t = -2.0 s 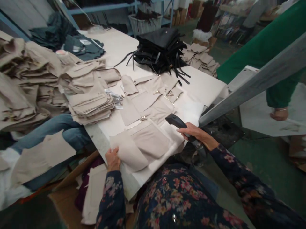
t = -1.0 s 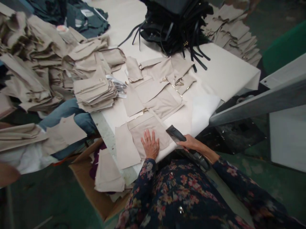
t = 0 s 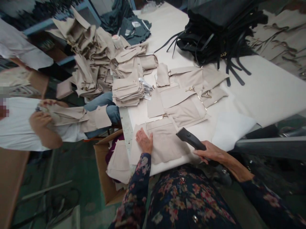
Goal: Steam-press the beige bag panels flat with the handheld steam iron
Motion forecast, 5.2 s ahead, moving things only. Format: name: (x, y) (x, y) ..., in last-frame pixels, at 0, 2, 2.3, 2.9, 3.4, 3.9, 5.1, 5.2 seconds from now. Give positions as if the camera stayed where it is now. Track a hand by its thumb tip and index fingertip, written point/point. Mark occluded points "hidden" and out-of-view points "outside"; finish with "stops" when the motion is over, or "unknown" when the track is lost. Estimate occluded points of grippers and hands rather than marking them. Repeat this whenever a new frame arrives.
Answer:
black handheld steam iron: (196, 143) (157, 133) (165, 132) (188, 156) (167, 155) (167, 148) (216, 137) (218, 138)
beige bag panel with gold clasp: (162, 140) (158, 151) (160, 148) (166, 146) (165, 145) (164, 147) (161, 145) (164, 146)
left hand: (152, 135)/(144, 129) (149, 139)/(151, 130) (147, 136)/(147, 130) (153, 149)/(154, 149) (152, 149)/(153, 148) (152, 149)/(153, 149) (157, 143)/(152, 136) (164, 140)/(159, 132)
right hand: (193, 153)/(200, 156) (153, 138)/(161, 142) (159, 137)/(166, 140) (185, 167)/(194, 170) (165, 164)/(172, 164) (162, 155)/(169, 156) (210, 143)/(218, 147) (212, 143)/(220, 148)

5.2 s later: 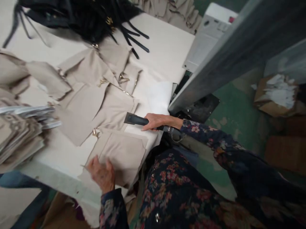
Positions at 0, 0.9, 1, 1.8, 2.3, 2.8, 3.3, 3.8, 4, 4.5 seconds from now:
black handheld steam iron: (145, 122) (147, 129) (147, 129) (114, 133) (147, 122) (146, 120) (143, 121) (143, 131) (135, 141) (127, 139)
beige bag panel with gold clasp: (115, 162) (114, 164) (113, 163) (113, 164) (115, 168) (115, 181) outside (83, 165) (84, 165) (86, 165)
left hand: (109, 157)/(98, 153) (125, 151)/(124, 145) (118, 149)/(116, 143) (112, 150)/(106, 143) (102, 149)/(96, 149) (89, 171)/(90, 171) outside (116, 160)/(115, 152) (118, 164)/(120, 154) (118, 164)/(120, 154)

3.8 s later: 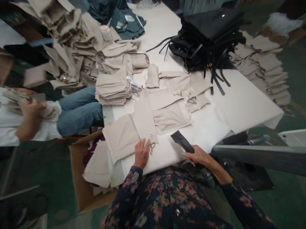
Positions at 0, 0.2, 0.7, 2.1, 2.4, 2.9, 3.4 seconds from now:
black handheld steam iron: (187, 147) (176, 149) (169, 142) (159, 141) (158, 145) (151, 133) (147, 127)
right hand: (182, 153)/(188, 156) (172, 156)/(177, 157) (164, 147)/(170, 150) (153, 145)/(158, 146) (153, 150)/(159, 151) (145, 138)/(152, 140) (140, 132)/(147, 133)

